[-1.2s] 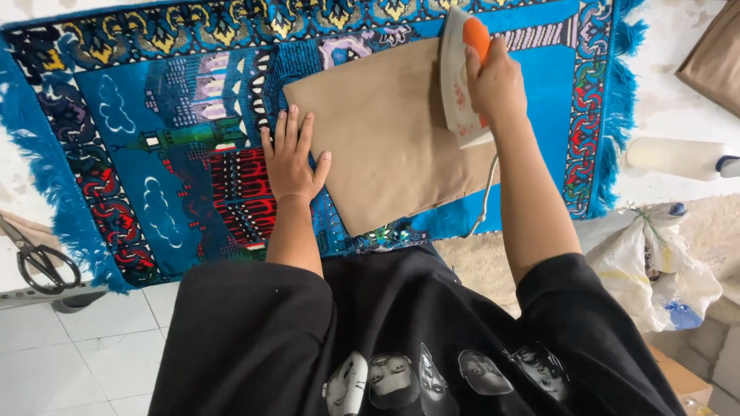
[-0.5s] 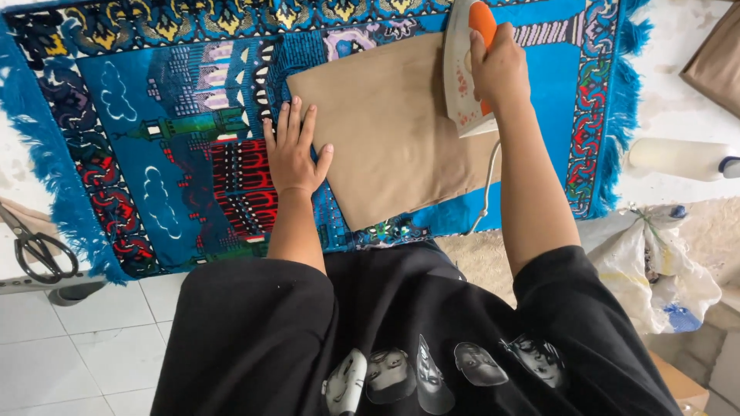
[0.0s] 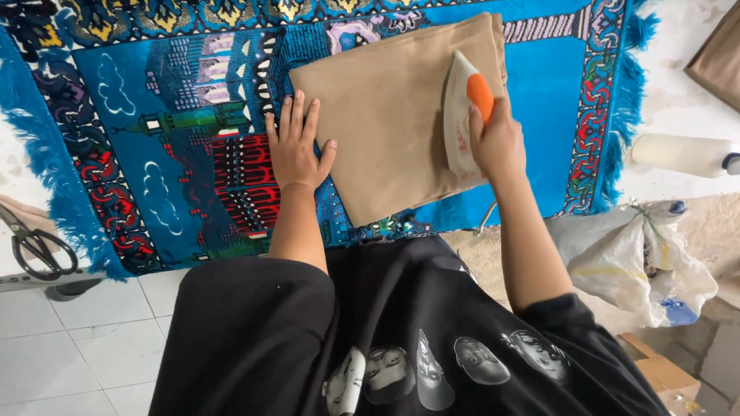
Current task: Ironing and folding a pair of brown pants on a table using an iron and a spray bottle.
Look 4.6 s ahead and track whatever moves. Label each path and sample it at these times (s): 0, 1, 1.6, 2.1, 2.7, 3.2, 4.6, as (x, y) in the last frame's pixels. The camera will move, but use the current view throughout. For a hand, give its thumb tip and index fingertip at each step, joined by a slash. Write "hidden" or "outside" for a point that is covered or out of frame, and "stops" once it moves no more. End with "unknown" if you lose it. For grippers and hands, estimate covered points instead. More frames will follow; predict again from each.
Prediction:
white iron with orange handle: (467, 117) (473, 58) (473, 126) (476, 74) (475, 39) (473, 128) (478, 113)
right hand: (468, 105)/(486, 112) (482, 26)/(497, 23) (472, 113)/(490, 120) (481, 53)/(496, 65) (484, 6)/(497, 23) (479, 116)/(494, 123) (484, 101)/(499, 108)

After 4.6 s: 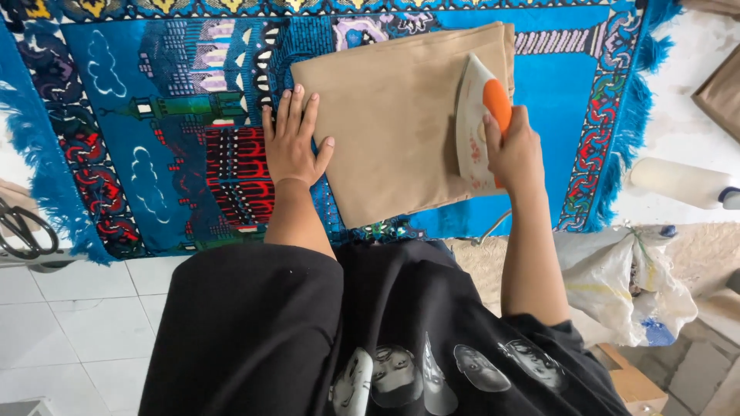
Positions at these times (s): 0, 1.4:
white iron with orange handle: (481, 124) (469, 99)
right hand: (488, 112)/(503, 120) (480, 84)/(489, 96)

